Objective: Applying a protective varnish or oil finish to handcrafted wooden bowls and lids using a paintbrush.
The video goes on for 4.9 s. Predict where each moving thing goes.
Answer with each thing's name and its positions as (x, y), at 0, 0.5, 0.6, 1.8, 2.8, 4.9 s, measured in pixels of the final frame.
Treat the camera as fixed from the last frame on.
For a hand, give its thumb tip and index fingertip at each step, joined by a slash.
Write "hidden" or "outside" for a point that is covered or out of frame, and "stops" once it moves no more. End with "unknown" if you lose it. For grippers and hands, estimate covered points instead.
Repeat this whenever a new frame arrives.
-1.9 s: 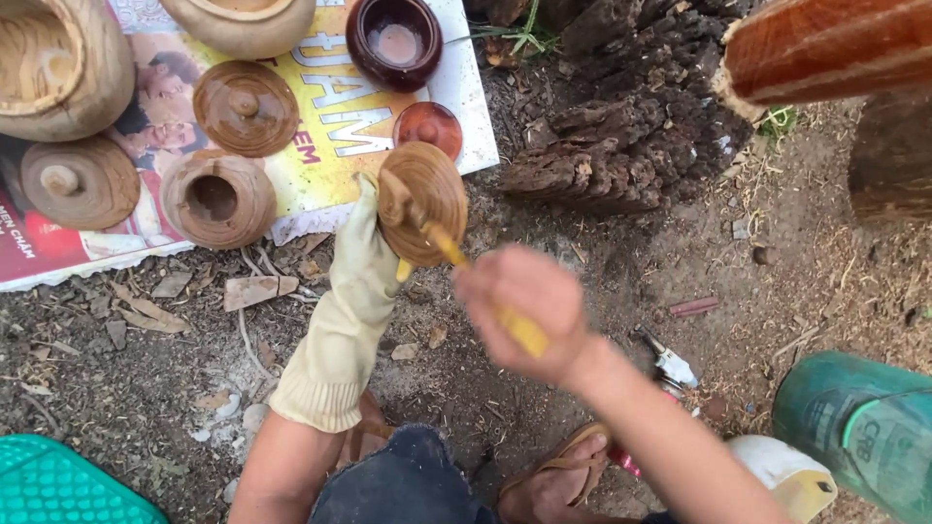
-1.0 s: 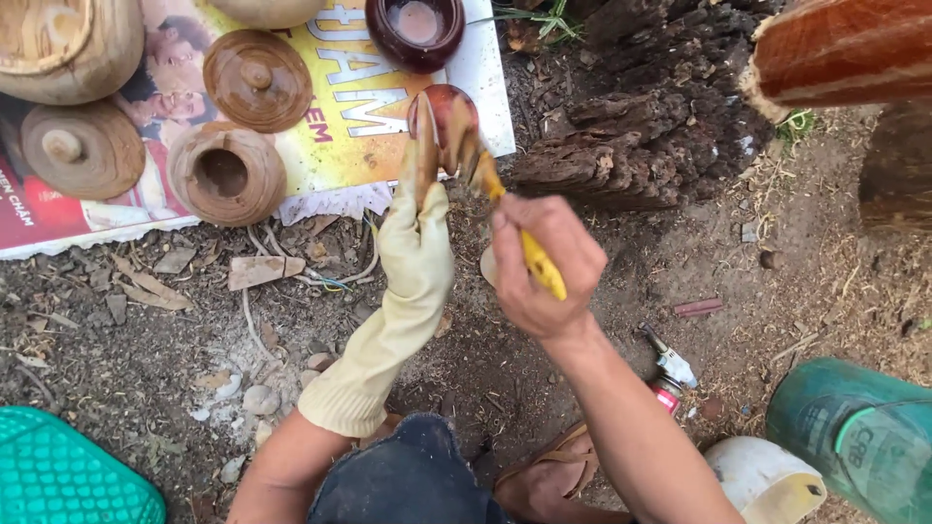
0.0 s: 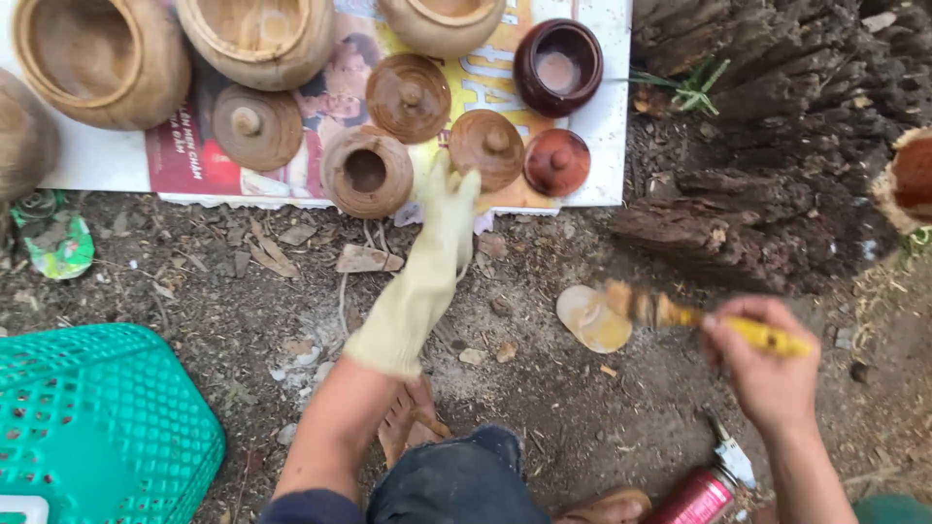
yellow-handled paintbrush: (705, 320) (677, 359) (656, 349) (631, 329) (624, 250) (545, 347)
wide wooden lid with knob: (256, 127) (265, 124) (265, 131) (548, 240) (489, 223) (487, 217)
left hand: (477, 176)/(457, 149) (282, 112)/(252, 124) (257, 118)/(249, 136) (558, 264)/(546, 245) (477, 167)/(549, 177) (475, 182)/(531, 175)
right hand: (709, 324)/(718, 320) (668, 354)/(679, 363) (642, 351)/(651, 349) (625, 335)/(624, 327) (630, 257)/(629, 252) (555, 365)/(547, 355)

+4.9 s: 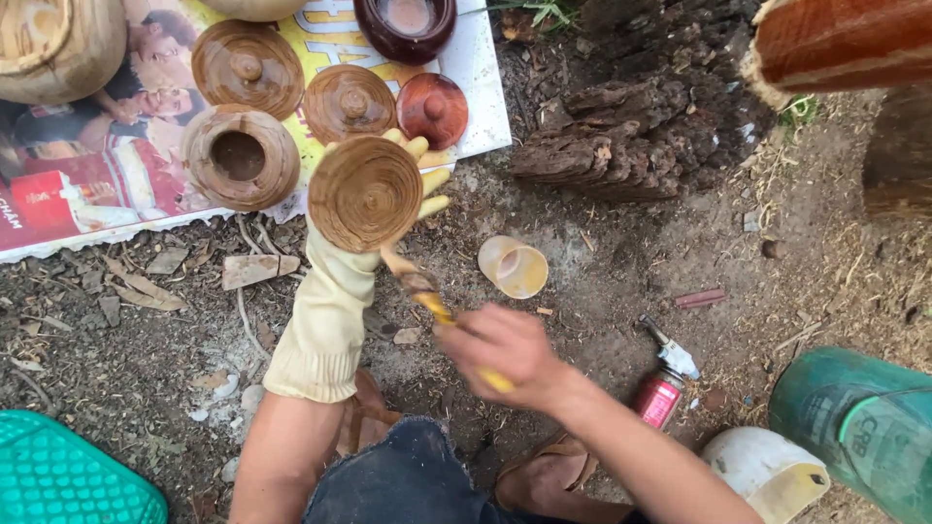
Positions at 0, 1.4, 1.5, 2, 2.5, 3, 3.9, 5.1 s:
yellow-handled paintbrush: (446, 317) (565, 176) (509, 216) (506, 228) (518, 220) (488, 228) (509, 253) (490, 230)
wide wooden lid with knob: (364, 194) (432, 208) (429, 205) (412, 199) (417, 187) (419, 172) (415, 160) (425, 163)
left hand: (339, 157)/(401, 136) (366, 167)/(442, 151) (371, 159)/(439, 145) (367, 152)/(443, 142) (387, 145)/(418, 122) (388, 137)/(400, 132) (366, 160)/(402, 122) (388, 190)/(412, 160)
right hand: (460, 333)/(449, 325) (554, 194)/(556, 181) (513, 241)/(509, 237) (509, 263)/(500, 266) (513, 256)/(508, 254) (492, 268)/(475, 262) (513, 281)/(501, 284) (500, 244)/(485, 241)

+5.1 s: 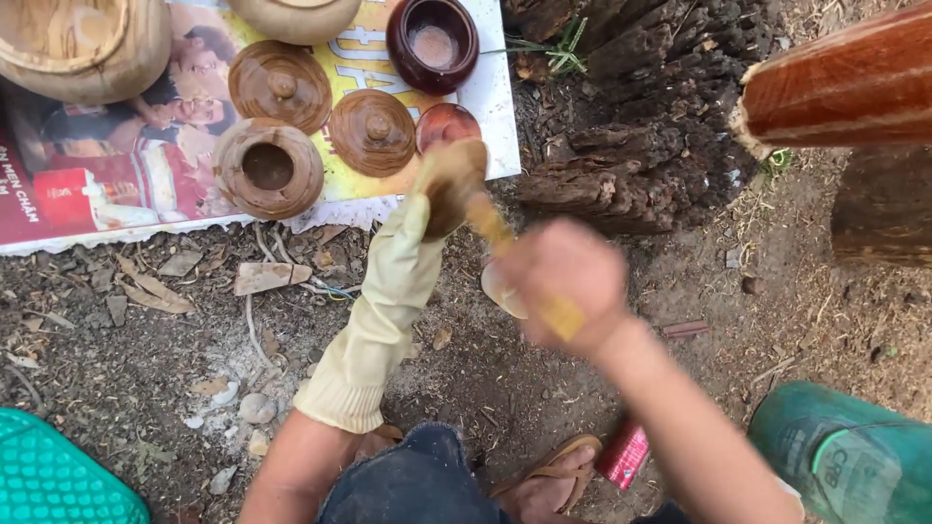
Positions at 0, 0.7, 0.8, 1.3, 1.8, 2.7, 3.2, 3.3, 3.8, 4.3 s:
yellow-handled paintbrush: (510, 250) (497, 282) (471, 269) (495, 277) (486, 294) (558, 278) (590, 251) (564, 269) (548, 241) (567, 236)
wide wooden lid with knob: (450, 186) (429, 169) (431, 173) (432, 182) (427, 194) (465, 212) (456, 213) (458, 207) (421, 193) (294, 183)
left hand: (414, 208)/(437, 183) (416, 209)/(402, 165) (420, 214)/(408, 171) (395, 178)/(430, 188) (385, 198)/(417, 198) (441, 230)/(459, 198) (444, 247)/(455, 214) (442, 243)/(453, 209) (382, 199)/(386, 171) (253, 203)/(251, 197)
right hand: (518, 264)/(504, 261) (491, 325)/(479, 321) (474, 311)/(459, 306) (500, 314)/(489, 305) (483, 314)/(473, 317) (553, 295)/(542, 300) (589, 260)/(580, 262) (571, 273)/(560, 275) (543, 262)/(538, 260) (564, 244)/(567, 235)

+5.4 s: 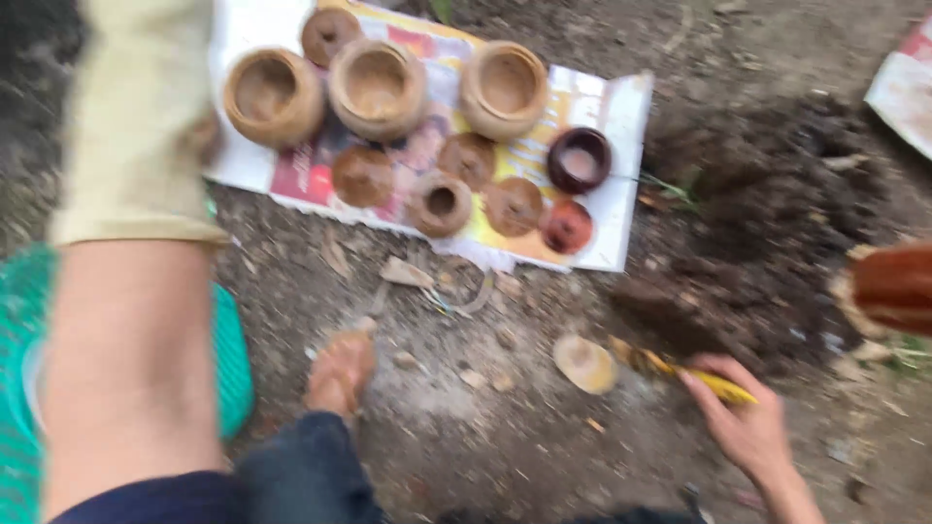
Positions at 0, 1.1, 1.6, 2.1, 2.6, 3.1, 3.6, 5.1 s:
yellow-handled paintbrush: (681, 374) (664, 403) (661, 421) (666, 427) (671, 447) (595, 378) (640, 389) (464, 225)
wide wooden lid with knob: (331, 35) outside (353, 99) outside (310, 19) (304, 25) (299, 32) (299, 32)
small round wooden jar: (438, 204) (438, 204) (438, 204) (438, 204) (438, 204) (433, 203) (451, 228) (424, 191)
right hand: (687, 379)/(691, 367) (671, 402)/(674, 401) (665, 426)/(669, 421) (668, 435)/(677, 429) (679, 446)/(687, 449) (585, 379)/(587, 366) (634, 388)/(639, 379) (463, 241)/(466, 233)

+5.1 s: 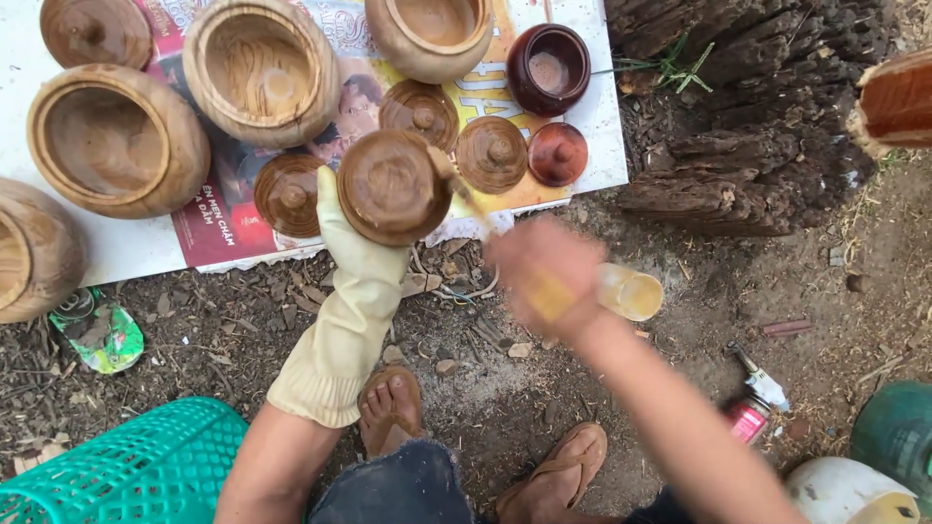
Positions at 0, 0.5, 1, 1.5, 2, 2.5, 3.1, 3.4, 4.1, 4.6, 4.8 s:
yellow-handled paintbrush: (498, 236) (530, 196) (568, 207) (702, 320) (708, 308) (664, 181) (614, 231) (554, 272) (549, 216) (469, 295) (572, 204)
small round wooden jar: (393, 186) (388, 180) (393, 181) (425, 151) (496, 204) (503, 225) (496, 222) (501, 210) (470, 188) (427, 159) (399, 168)
left hand: (320, 175)/(362, 152) (335, 158)/(401, 136) (338, 169)/(399, 155) (393, 158)/(434, 113) (477, 161)/(480, 159) (478, 191)/(496, 192) (463, 213)/(478, 203) (482, 204)/(495, 187) (434, 137)/(457, 152) (384, 138)/(427, 130) (344, 140)/(416, 133)
right hand: (506, 256)/(504, 243) (519, 223)/(527, 215) (559, 232)/(554, 230) (689, 318)/(696, 316) (687, 310)/(693, 304) (654, 188)/(649, 182) (613, 237)/(599, 241) (558, 284)/(548, 275) (558, 218)/(554, 210) (482, 306)/(468, 304) (564, 220)/(563, 218)

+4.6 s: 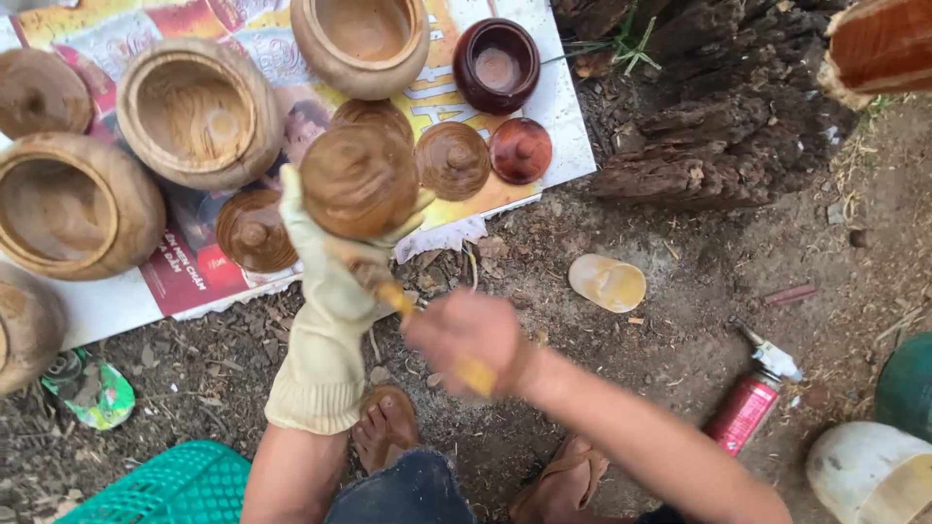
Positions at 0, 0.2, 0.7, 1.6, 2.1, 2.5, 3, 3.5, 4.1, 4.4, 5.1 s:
yellow-handled paintbrush: (415, 316) (510, 207) (506, 261) (482, 299) (536, 192) (496, 216) (490, 206) (454, 311) (564, 201) (487, 284) (505, 293)
small round wooden jar: (358, 180) (337, 192) (322, 222) (368, 248) (374, 277) (360, 204) (356, 196) (364, 200) (381, 224) (382, 220) (392, 225)
left hand: (300, 170)/(356, 150) (266, 175)/(350, 154) (319, 242)/(360, 179) (342, 317)/(358, 237) (339, 348)/(373, 259) (284, 166)/(346, 144) (290, 195)/(353, 151) (296, 193)/(360, 154) (312, 190)/(376, 163) (311, 197)/(373, 172) (315, 199)/(373, 173)
right hand: (429, 326)/(416, 325) (504, 226)/(504, 223) (509, 282)/(495, 282) (479, 293)/(465, 293) (545, 180)/(543, 180) (482, 213)/(478, 207) (475, 209)/(468, 206) (462, 348)/(470, 340) (552, 197)/(550, 195) (491, 328)/(481, 318) (486, 301)/(476, 306)

